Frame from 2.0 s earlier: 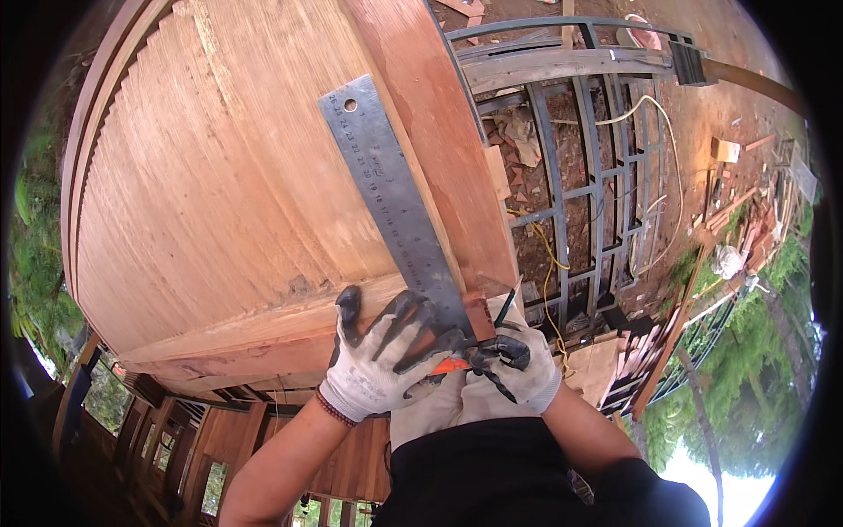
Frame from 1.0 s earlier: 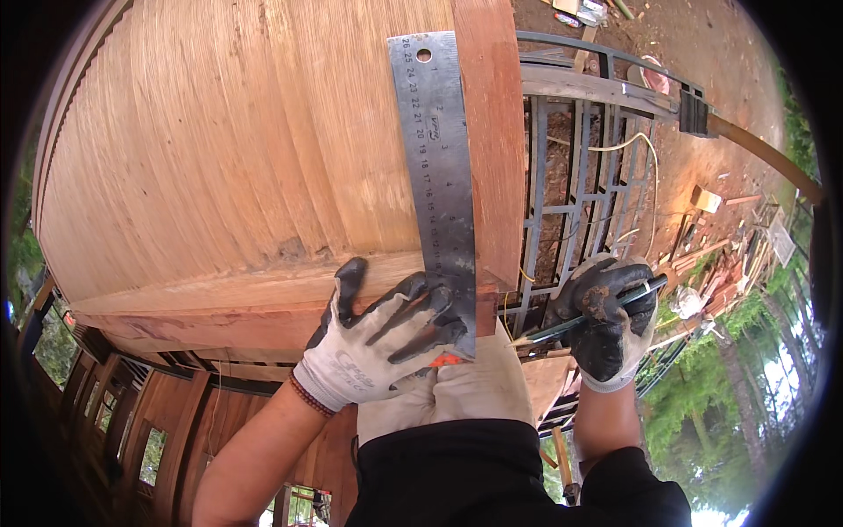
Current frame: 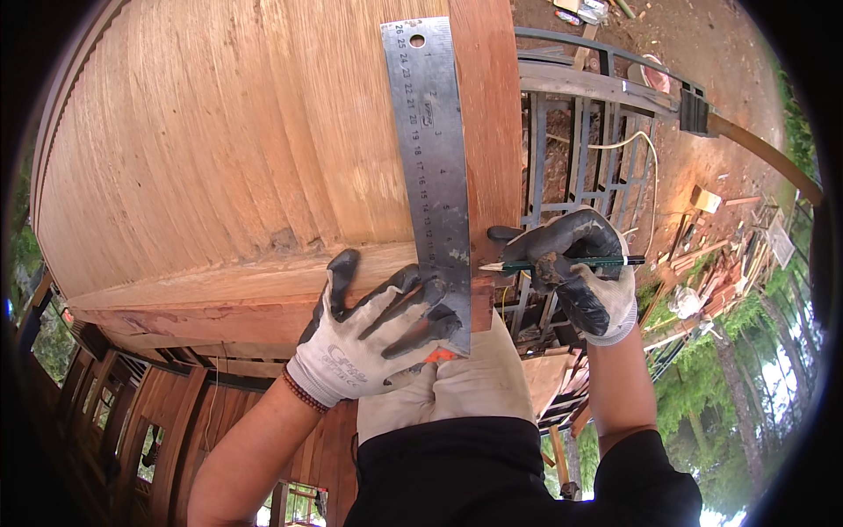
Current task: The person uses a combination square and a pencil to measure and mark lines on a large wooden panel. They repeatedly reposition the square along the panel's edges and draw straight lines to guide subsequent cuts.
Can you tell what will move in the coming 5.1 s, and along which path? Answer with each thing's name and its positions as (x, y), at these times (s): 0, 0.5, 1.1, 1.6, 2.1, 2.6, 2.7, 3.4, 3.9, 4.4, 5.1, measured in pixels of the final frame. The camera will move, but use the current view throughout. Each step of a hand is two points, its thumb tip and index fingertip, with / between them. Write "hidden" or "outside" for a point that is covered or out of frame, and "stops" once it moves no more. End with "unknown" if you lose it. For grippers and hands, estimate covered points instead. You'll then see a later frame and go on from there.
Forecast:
steel try square with orange handle: (436, 198) (436, 198) (437, 197) (436, 196) (431, 199) (408, 207) (405, 207) (400, 209) (398, 209) (401, 209) (407, 202)
dark green pencil: (564, 263) (572, 280) (560, 276) (561, 277) (562, 282) (487, 370) (484, 369) (481, 370) (480, 370) (486, 369) (507, 356)
left hand: (412, 360)/(435, 339) (415, 359)/(435, 338) (423, 362)/(430, 336) (417, 364)/(434, 341) (414, 361)/(432, 339) (400, 357)/(417, 322) (398, 354)/(415, 320) (404, 352)/(427, 315) (405, 353)/(424, 314) (405, 353)/(423, 315) (407, 352)/(431, 308)
right hand: (564, 263)/(534, 240) (530, 294)/(510, 271) (522, 291)/(500, 268) (523, 294)/(498, 274) (528, 294)/(508, 271) (457, 358)/(458, 339) (447, 356)/(445, 341) (448, 353)/(446, 332) (447, 353)/(446, 333) (462, 344)/(459, 325) (484, 337)/(491, 307)

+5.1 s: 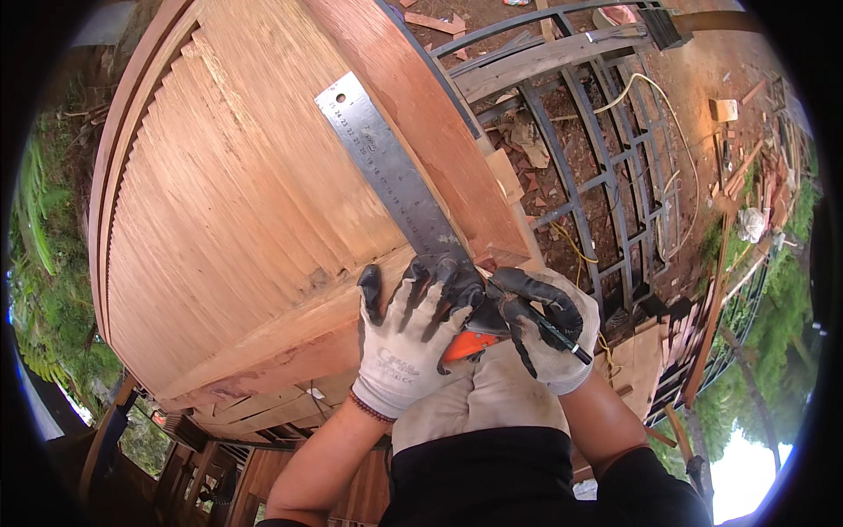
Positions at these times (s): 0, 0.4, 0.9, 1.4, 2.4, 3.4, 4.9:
steel try square with orange handle: (419, 221) (415, 221) (421, 227) (417, 222) (423, 236) outside outside
dark green pencil: (543, 324) (543, 331) (560, 358) (538, 323) (515, 342) (343, 1) outside
left hand: (464, 355)/(467, 304) (464, 354)/(467, 298) (461, 355)/(466, 301) (462, 356)/(464, 301) (459, 356)/(443, 300) (295, 75)/(241, 34) (238, 12)/outside
right hand: (516, 313)/(510, 282) (514, 327)/(513, 299) (531, 356)/(533, 333) (515, 319)/(506, 289) (498, 341)/(488, 327) (311, 15)/(306, 12) outside

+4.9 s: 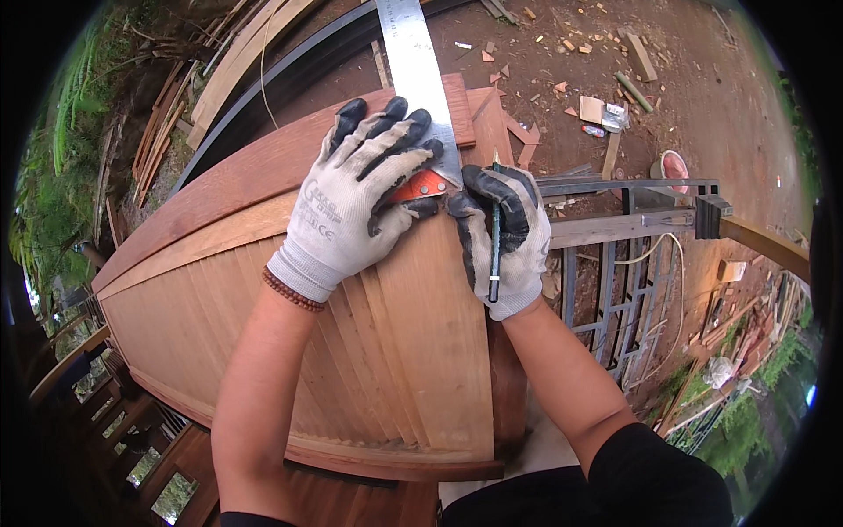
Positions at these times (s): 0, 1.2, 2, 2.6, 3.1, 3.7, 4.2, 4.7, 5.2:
steel try square with orange handle: (424, 99) (426, 105) (422, 91) (422, 83) (416, 77) (368, 238) (409, 424) (444, 405) (378, 151)
dark green pencil: (495, 231) (499, 232) (533, 108) (531, 121) (529, 290) (501, 301) (483, 475) (558, 398) (489, 30)
left hand: (403, 206)/(423, 152) (406, 201)/(428, 142) (411, 197)/(429, 143) (416, 196)/(428, 140) (409, 194)/(420, 136) (434, 323)/(418, 293) (444, 473)/(432, 468) (405, 421)/(404, 397) (349, 205)/(365, 148)
right hand: (465, 208)/(472, 177) (466, 209)/(474, 181) (482, 92)/(478, 84) (481, 116)/(473, 111) (492, 250)/(496, 213) (475, 279)/(483, 248) (454, 471)/(451, 459) (533, 404)/(515, 382) (436, 54)/(428, 48)

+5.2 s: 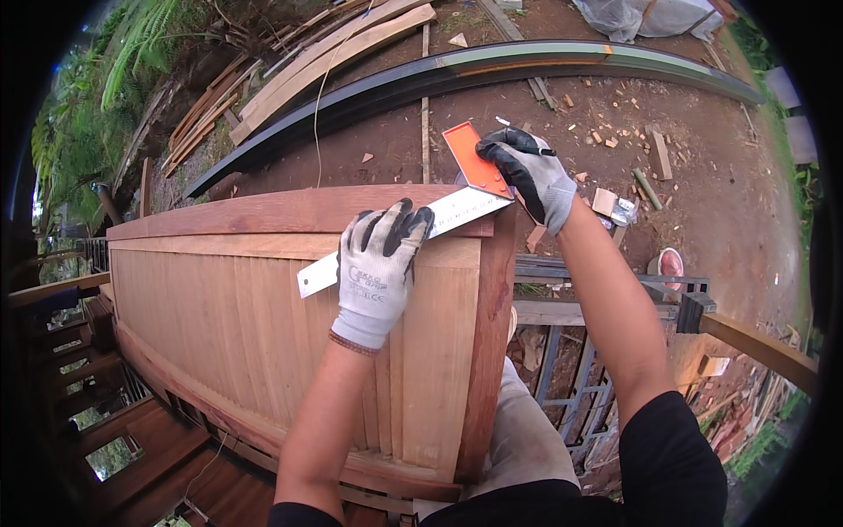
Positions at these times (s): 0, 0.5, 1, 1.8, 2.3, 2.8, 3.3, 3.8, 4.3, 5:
steel try square with orange handle: (428, 221) (429, 227) (430, 229) (421, 236) stops
dark green pencil: (527, 149) (478, 138) (475, 144) (478, 154) (478, 160) (532, 254) (525, 242) (518, 238) (510, 246) (527, 191)
left hand: (397, 254)/(422, 219) (416, 215)/(408, 186) (423, 226)/(413, 193) (416, 230)/(409, 196) (421, 222)/(413, 190) (429, 218)/(426, 186) (426, 219)/(429, 187) (427, 220)/(429, 188) (427, 219)/(429, 186) (434, 217)/(425, 181)
right hand: (485, 160)/(480, 151) (436, 160)/(434, 146) (433, 167)/(433, 167) (432, 172)/(433, 171) (435, 173)/(444, 172) (509, 222)/(508, 197) (498, 223)/(508, 211) (495, 224)/(505, 208) (488, 233)/(494, 213) (492, 190)/(490, 187)

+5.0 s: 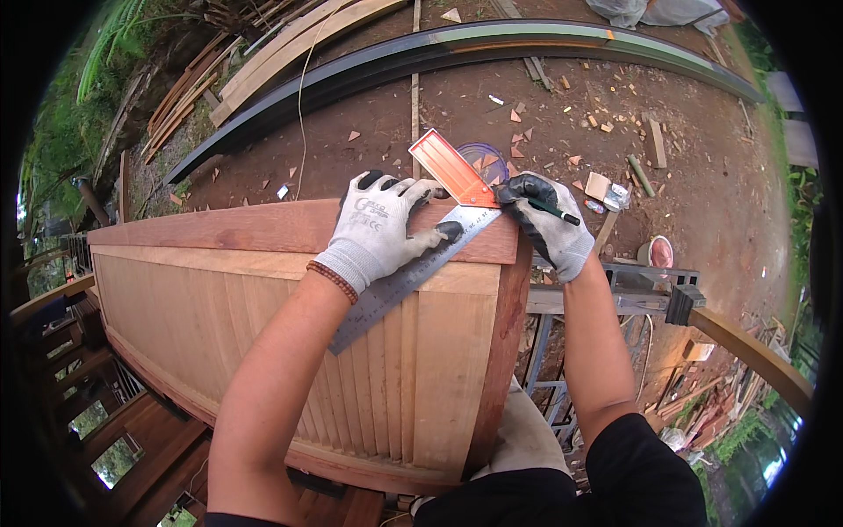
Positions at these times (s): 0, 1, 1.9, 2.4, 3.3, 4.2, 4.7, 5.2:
steel try square with orange handle: (425, 258) (425, 256) (423, 256) (421, 248) (425, 512) (410, 458) (407, 448) (410, 446)
dark green pencil: (543, 207) (527, 278) (474, 331) (520, 174) (494, 525) (451, 491) (459, 492) (461, 494)
left hand: (444, 234)/(432, 191) (431, 242)/(431, 197) (435, 238)/(433, 196) (439, 219)/(431, 180) (412, 513)/(425, 496) (421, 506)/(428, 487) (432, 495)/(433, 481) (436, 496)/(438, 482)
right hand: (506, 204)/(503, 199) (509, 264)/(519, 240) (455, 317)/(465, 284) (469, 174)/(471, 162) outside/(476, 518) (433, 490)/(429, 482) stops

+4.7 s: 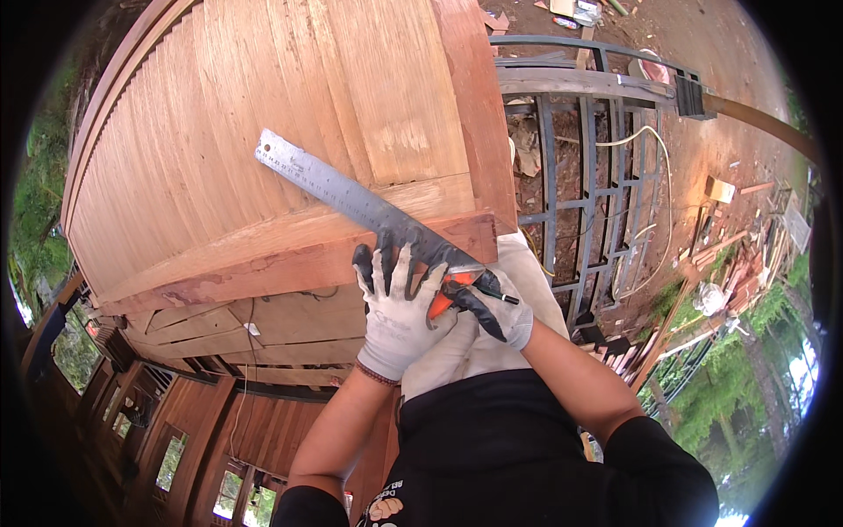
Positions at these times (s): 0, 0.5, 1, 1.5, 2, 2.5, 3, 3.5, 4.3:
dark green pencil: (490, 291) (494, 288) (496, 287) (538, 285) (519, 293) (510, 286) (536, 289) (508, 254) (544, 284)
left hand: (449, 309)/(439, 268) (456, 309)/(449, 270) (461, 308)/(450, 269) (460, 305)/(453, 268) (465, 302)/(456, 265) (474, 302)/(460, 265) (474, 297)/(459, 264) (475, 297)/(460, 263) (477, 294)/(456, 257)
right hand: (452, 294)/(443, 286) (453, 290)/(446, 285) (457, 292)/(452, 290) (510, 280)/(494, 273) (490, 293)/(484, 282) (475, 288)/(467, 283) (514, 286)/(501, 279) (491, 253)/(476, 232) (516, 287)/(512, 268)

